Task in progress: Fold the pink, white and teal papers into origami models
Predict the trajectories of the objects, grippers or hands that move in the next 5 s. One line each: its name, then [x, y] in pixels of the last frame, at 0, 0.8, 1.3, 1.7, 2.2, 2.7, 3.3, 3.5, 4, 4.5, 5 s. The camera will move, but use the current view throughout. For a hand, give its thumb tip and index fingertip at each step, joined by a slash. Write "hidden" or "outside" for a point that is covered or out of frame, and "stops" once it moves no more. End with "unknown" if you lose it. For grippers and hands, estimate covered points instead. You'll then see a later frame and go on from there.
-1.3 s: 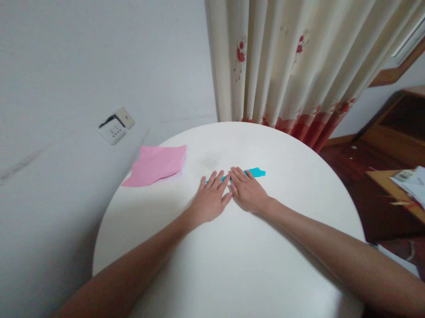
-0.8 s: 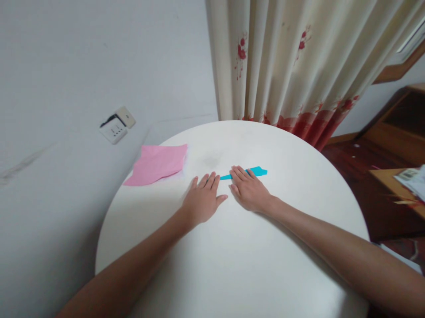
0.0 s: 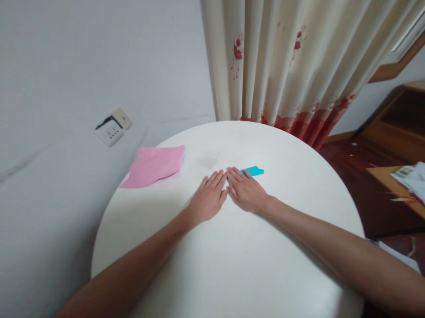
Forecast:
teal paper airplane: [243, 172] [242, 173] [242, 173] [241, 173] [239, 172] [241, 171] [222, 168] [224, 168] [229, 165] [236, 162] [232, 163]
left hand: [226, 191]/[227, 176] [226, 190]/[227, 176] [223, 195]/[215, 178] [219, 191]/[206, 175] [229, 194]/[225, 177] [222, 188]/[225, 172] [228, 187]/[231, 177] [228, 187]/[235, 178] [229, 187]/[236, 177] [229, 187]/[237, 179] [226, 184]/[233, 180]
right hand: [229, 187]/[226, 173] [228, 186]/[228, 171] [228, 187]/[228, 172] [225, 188]/[228, 172] [244, 173]/[245, 161] [261, 151]/[257, 148] [247, 166]/[245, 170] [238, 181]/[240, 188] [243, 185]/[243, 190] [242, 184]/[243, 187] [243, 187]/[245, 191]

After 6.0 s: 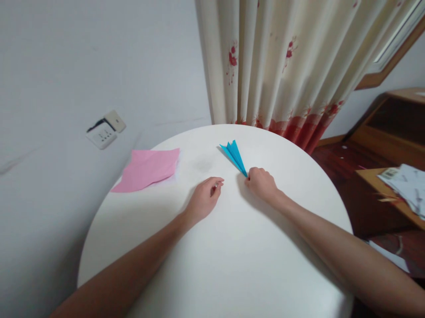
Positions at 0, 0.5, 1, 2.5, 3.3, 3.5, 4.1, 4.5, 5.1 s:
teal paper airplane: [234, 155] [261, 143] [275, 140] stops
pink paper sheet: [148, 170] [148, 170] [148, 170] [148, 170] [147, 172] [174, 176] [217, 184] [236, 182] [229, 185]
left hand: [220, 185]/[225, 182] [221, 186]/[225, 183] [222, 185]/[225, 183] [197, 179]/[201, 168] [167, 176]/[168, 169] [199, 178]/[201, 168] [213, 182]/[220, 174] [219, 191]/[224, 184] [202, 174]/[208, 170]
right hand: [250, 180]/[250, 180] [277, 163]/[278, 160] [288, 158]/[288, 157] [232, 189]/[224, 179] [232, 188]/[225, 179] [233, 175]/[229, 170] [243, 179]/[238, 167] [255, 162]/[253, 155] [235, 168]/[233, 179]

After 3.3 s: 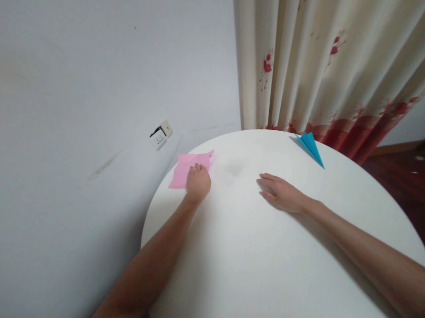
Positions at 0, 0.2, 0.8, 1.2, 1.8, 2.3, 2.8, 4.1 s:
pink paper sheet: [191, 170] [213, 175] [250, 186] [269, 186] [263, 189] [251, 197] [255, 194] [252, 193]
left hand: [204, 175]/[204, 169] [232, 179]/[234, 170] [245, 184]/[253, 178] [250, 194]/[254, 188] [235, 175]/[240, 172] [249, 191]/[257, 184] [257, 203]/[259, 188] [252, 196]/[254, 183]
right hand: [263, 193]/[256, 182] [264, 179]/[261, 174] [275, 185]/[270, 172] [290, 168]/[287, 161] [269, 173]/[265, 184] [259, 203]/[248, 186] [278, 179]/[272, 166] unknown

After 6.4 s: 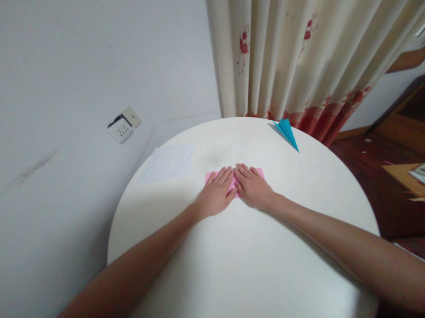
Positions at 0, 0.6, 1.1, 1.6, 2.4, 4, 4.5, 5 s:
left hand: [234, 189]/[234, 172] [236, 190]/[237, 173] [236, 189]/[233, 171] [236, 189]/[234, 172] [235, 189]/[235, 172] [231, 189]/[215, 172] [237, 191]/[234, 173] [238, 192]/[239, 175]
right hand: [236, 182]/[234, 169] [236, 182]/[236, 168] [235, 183]/[233, 170] [236, 182]/[235, 168] [237, 182]/[234, 169] [236, 184]/[233, 170] [243, 177]/[241, 165] unknown

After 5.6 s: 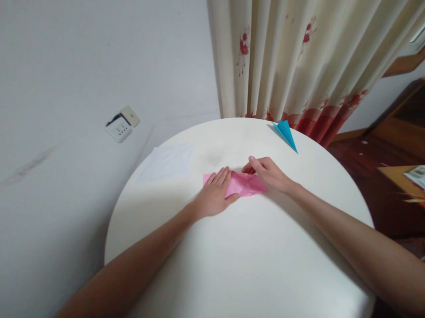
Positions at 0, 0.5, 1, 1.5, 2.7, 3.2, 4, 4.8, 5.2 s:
right hand: [247, 159]/[243, 174] [247, 188]/[250, 186] [253, 185]/[256, 178] [240, 177]/[239, 166] [256, 193]/[246, 168] [259, 194]/[249, 168] [242, 177]/[243, 163] [261, 196]/[250, 167] [242, 187]/[240, 167]

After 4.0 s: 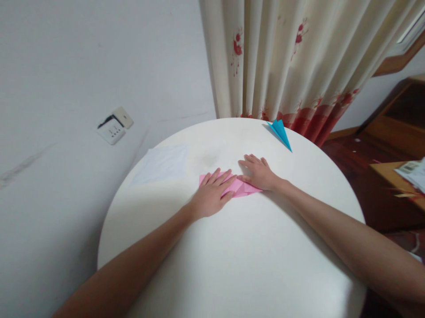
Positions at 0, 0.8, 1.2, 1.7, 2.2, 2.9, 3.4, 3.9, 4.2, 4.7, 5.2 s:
right hand: [238, 177]/[239, 163] [256, 195]/[245, 167] [237, 186]/[235, 167] stops

